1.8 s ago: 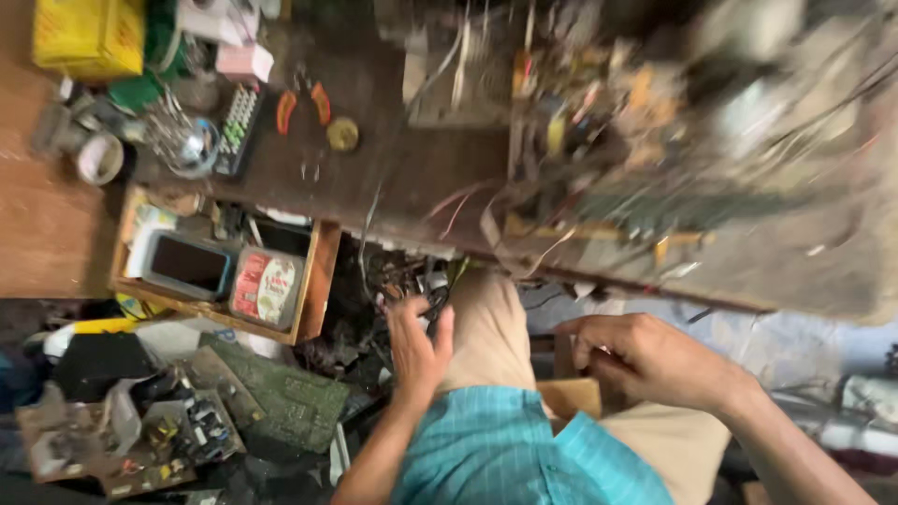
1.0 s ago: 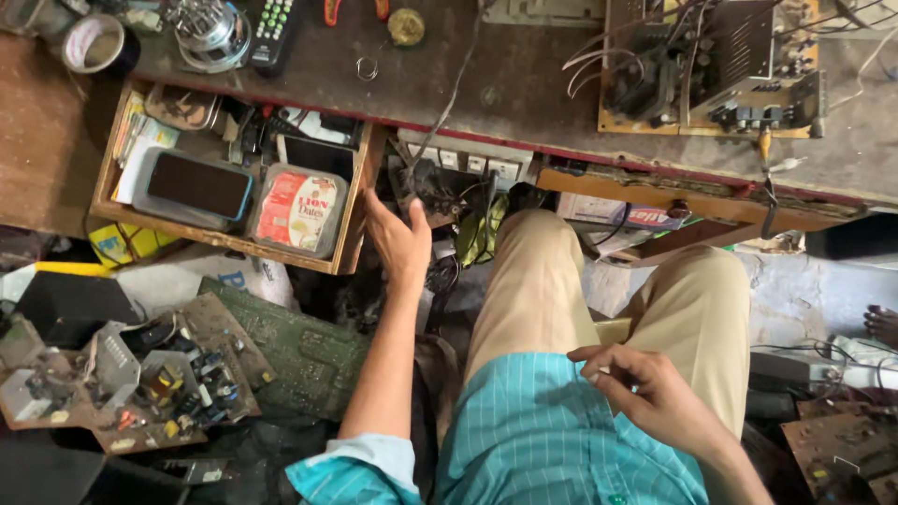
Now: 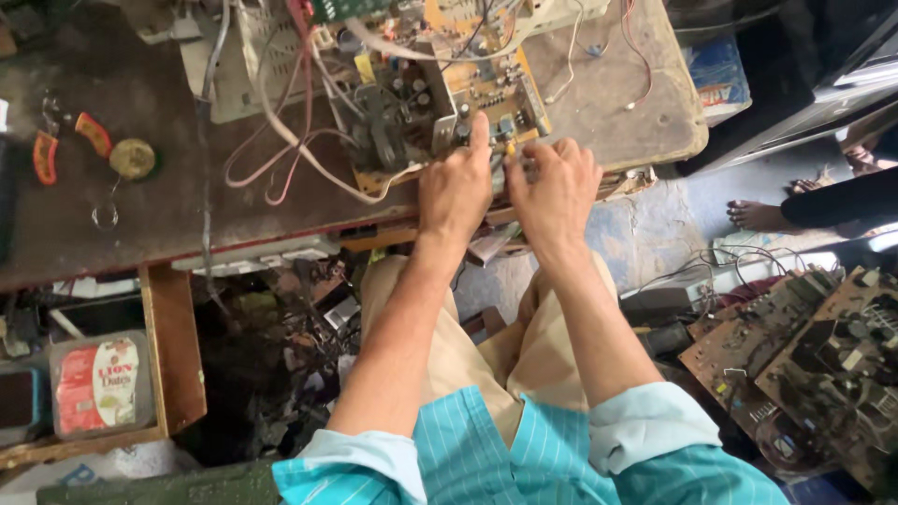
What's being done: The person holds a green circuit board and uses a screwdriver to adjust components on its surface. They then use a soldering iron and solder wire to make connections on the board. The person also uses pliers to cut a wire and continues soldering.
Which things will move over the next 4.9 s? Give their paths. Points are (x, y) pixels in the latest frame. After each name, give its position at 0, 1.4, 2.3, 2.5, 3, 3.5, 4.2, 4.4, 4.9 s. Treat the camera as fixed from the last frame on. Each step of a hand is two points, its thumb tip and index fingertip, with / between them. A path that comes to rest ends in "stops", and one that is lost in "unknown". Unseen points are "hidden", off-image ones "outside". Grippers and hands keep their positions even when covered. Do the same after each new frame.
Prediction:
AV cable with yellow plug: (512, 154) (664, 163) hidden hidden hidden hidden hidden hidden hidden
left hand: (483, 156)/(479, 114) (492, 162)/(486, 130) (478, 201)/(482, 192) (285, 181)/(272, 170) (333, 9)/(325, 7) (327, 54)/(311, 42) (322, 56)/(310, 48) (324, 55)/(310, 48) (320, 12)/(313, 1)
right hand: (510, 161)/(524, 150) (717, 170)/(721, 154) outside (626, 65)/(630, 77) (592, 100)/(601, 120) (555, 133)/(586, 135) (545, 148)/(562, 130) (546, 148)/(554, 119) (551, 150)/(563, 125)

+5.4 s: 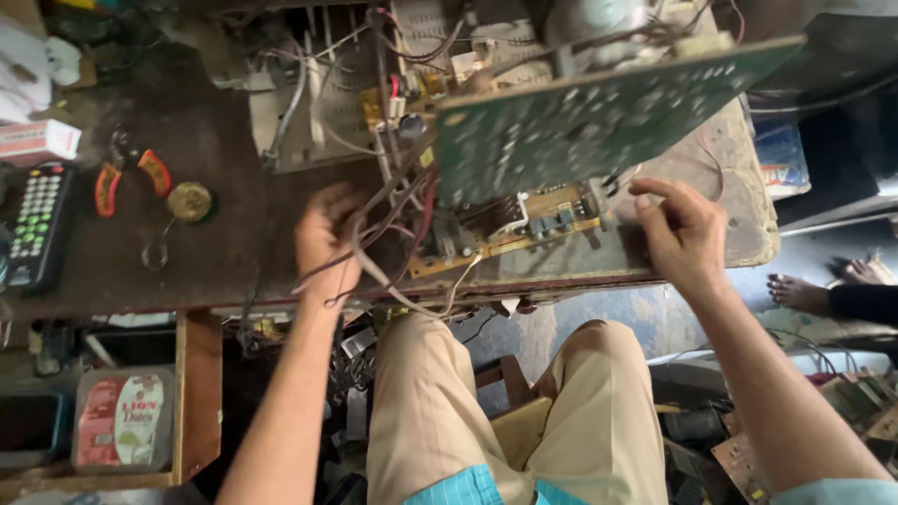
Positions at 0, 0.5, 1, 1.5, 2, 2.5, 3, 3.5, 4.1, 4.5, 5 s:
main circuit board, green and orange: (491, 196) (490, 193) (490, 282) (469, 302) (463, 295) (454, 287) (450, 276) (458, 274) (449, 286) (445, 302) (391, 348)
left hand: (362, 216)/(350, 184) (386, 216)/(356, 170) (379, 294)/(345, 233) (283, 291)/(355, 230) (246, 271)/(353, 209) (242, 261)/(355, 200) (231, 245)/(355, 187) (239, 257)/(379, 183) (228, 266)/(357, 197) (204, 297)/(348, 215) (61, 386)/(259, 248)
right hand: (646, 200)/(640, 185) (614, 180)/(600, 178) (624, 362)/(627, 315) (554, 448)/(563, 380) (548, 380)/(563, 344) (555, 350)/(567, 313) (541, 340)/(546, 312) (530, 330)/(535, 301) (541, 334)/(544, 310) (537, 351)/(544, 319) (500, 370)/(496, 338)

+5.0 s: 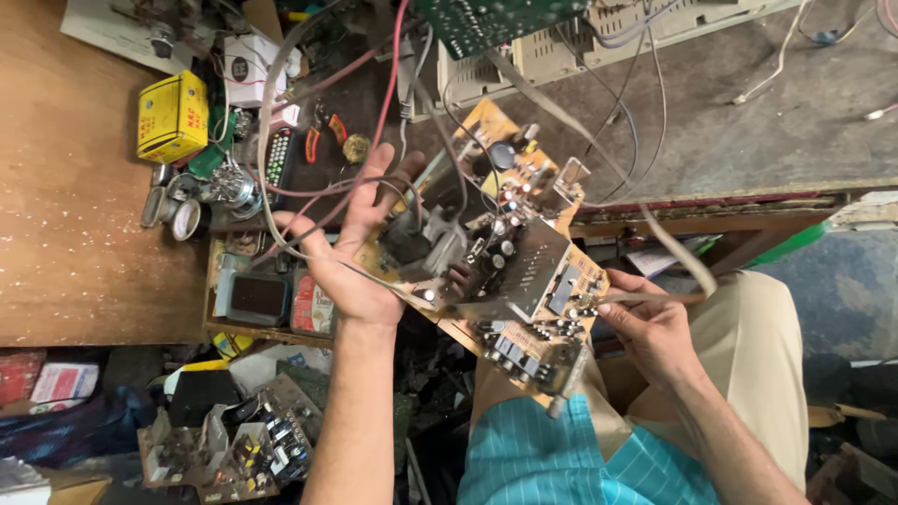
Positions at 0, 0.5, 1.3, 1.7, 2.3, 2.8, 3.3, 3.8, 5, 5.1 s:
main circuit board, green and orange: (491, 260) (490, 290) (528, 253) (541, 233) (535, 253) (525, 274) (531, 273) (532, 282) (526, 268) (528, 263)
left hand: (273, 222)/(385, 156) (256, 238)/(364, 200) (394, 215)/(391, 164) (421, 179)/(421, 127) (436, 186)/(434, 129) (431, 167)/(428, 120) (413, 179)/(419, 126) (426, 197)/(434, 138) (410, 189)/(412, 156) (412, 184)/(415, 158)
right hand: (609, 308)/(610, 279) (619, 307)/(611, 292) (640, 300)/(614, 325) (671, 272)/(644, 297) (636, 279)/(621, 295) (620, 298)/(627, 300) (642, 307)/(647, 307) (626, 304)/(642, 294) (598, 336)/(656, 254) (602, 337)/(663, 251)

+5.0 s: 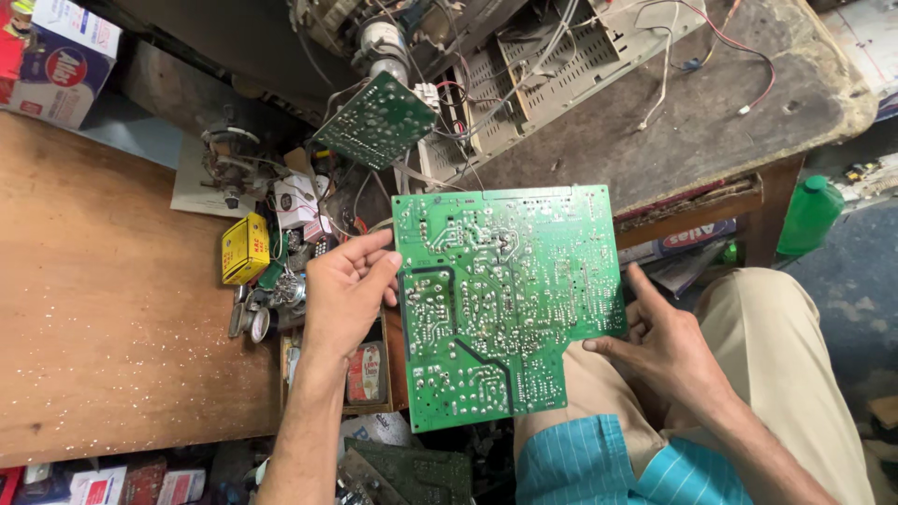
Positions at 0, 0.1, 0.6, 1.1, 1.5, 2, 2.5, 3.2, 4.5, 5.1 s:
main circuit board, green and orange: (505, 297) (506, 293) (505, 281) (491, 274) (505, 274) (509, 270) (512, 273) (513, 266) (518, 257) (518, 256)
left hand: (396, 255)/(396, 232) (397, 251)/(398, 233) (406, 279)/(408, 277) (404, 281)/(397, 255) (413, 286)/(403, 249) (420, 283)/(409, 245) (420, 283)/(410, 246) (420, 280)/(409, 250) (430, 318)/(426, 272) (435, 324)/(430, 269)
right hand: (589, 345)/(624, 262) (593, 345)/(629, 258) (584, 332)/(618, 255) (569, 325)/(598, 253) (590, 331)/(621, 257) (596, 328)/(631, 253) (599, 326)/(632, 252) (599, 320)/(635, 246) stops

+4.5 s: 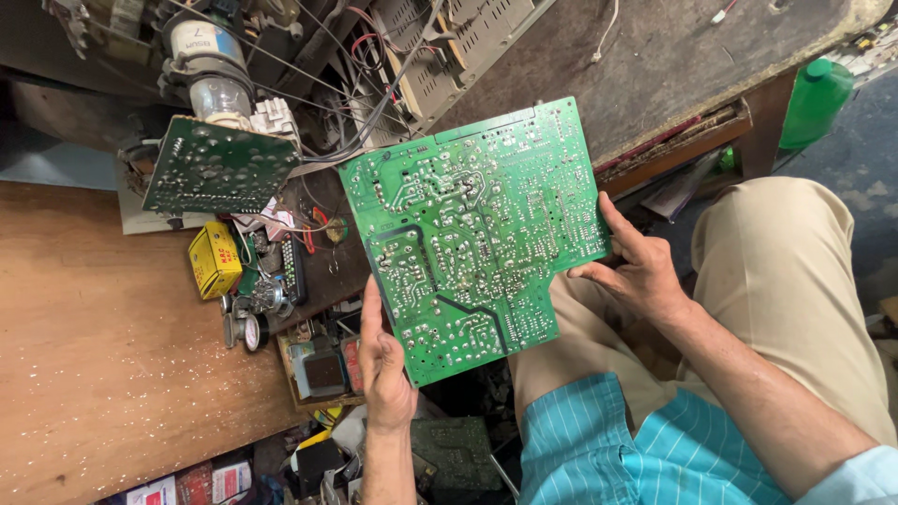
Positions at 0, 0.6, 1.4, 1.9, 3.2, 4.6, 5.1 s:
main circuit board, green and orange: (474, 236) (474, 236) (471, 233) (468, 231) (479, 202) (490, 213) (489, 210)
wooden drawer of tools and wires: (659, 163) (659, 163) (659, 163) (659, 163) (675, 202) (683, 240) (683, 240)
small thin screwdriver: hidden hidden hidden hidden hidden (595, 273) (543, 290)
left hand: (381, 334)/(377, 273) (383, 346)/(378, 271) (356, 331)/(408, 282) (403, 330)/(414, 286) (410, 254)/(427, 228) (421, 312)/(436, 269) (426, 312)/(436, 264)
right hand: (574, 276)/(605, 192) (576, 274)/(605, 190) (567, 268)/(605, 190) (567, 268)/(603, 186) (662, 334)/(640, 300) (574, 270)/(571, 235) (530, 282)/(530, 274)

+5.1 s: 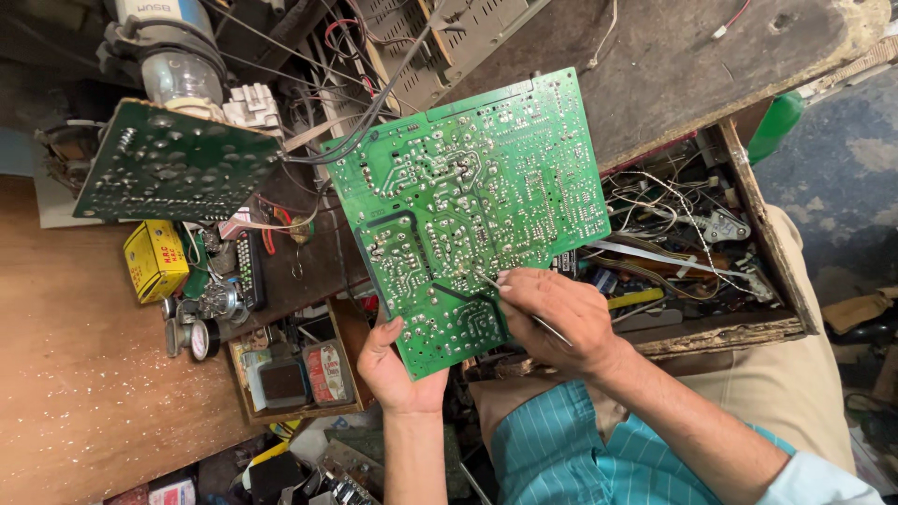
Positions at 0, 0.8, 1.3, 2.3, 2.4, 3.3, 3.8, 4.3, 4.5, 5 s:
small thin screwdriver: (522, 304) (526, 292) (589, 343) (534, 287) (545, 315) (567, 364) (517, 304) (534, 298) (525, 306) (505, 317)
left hand: (395, 324)/(405, 272) (397, 327)/(404, 274) (392, 318)/(402, 267) (383, 321)/(397, 281) (382, 321)/(397, 282) (387, 325)/(403, 280) (402, 334)/(408, 281) (403, 337)/(410, 281) stops
right hand: (507, 295)/(510, 289) (506, 285)/(508, 270) (591, 374)/(590, 361) (524, 296)/(524, 273) (514, 310)/(512, 286) (542, 356)/(546, 335) (502, 293)/(508, 289) (516, 296)/(524, 293) (508, 312)/(517, 308) (501, 315)/(508, 311)

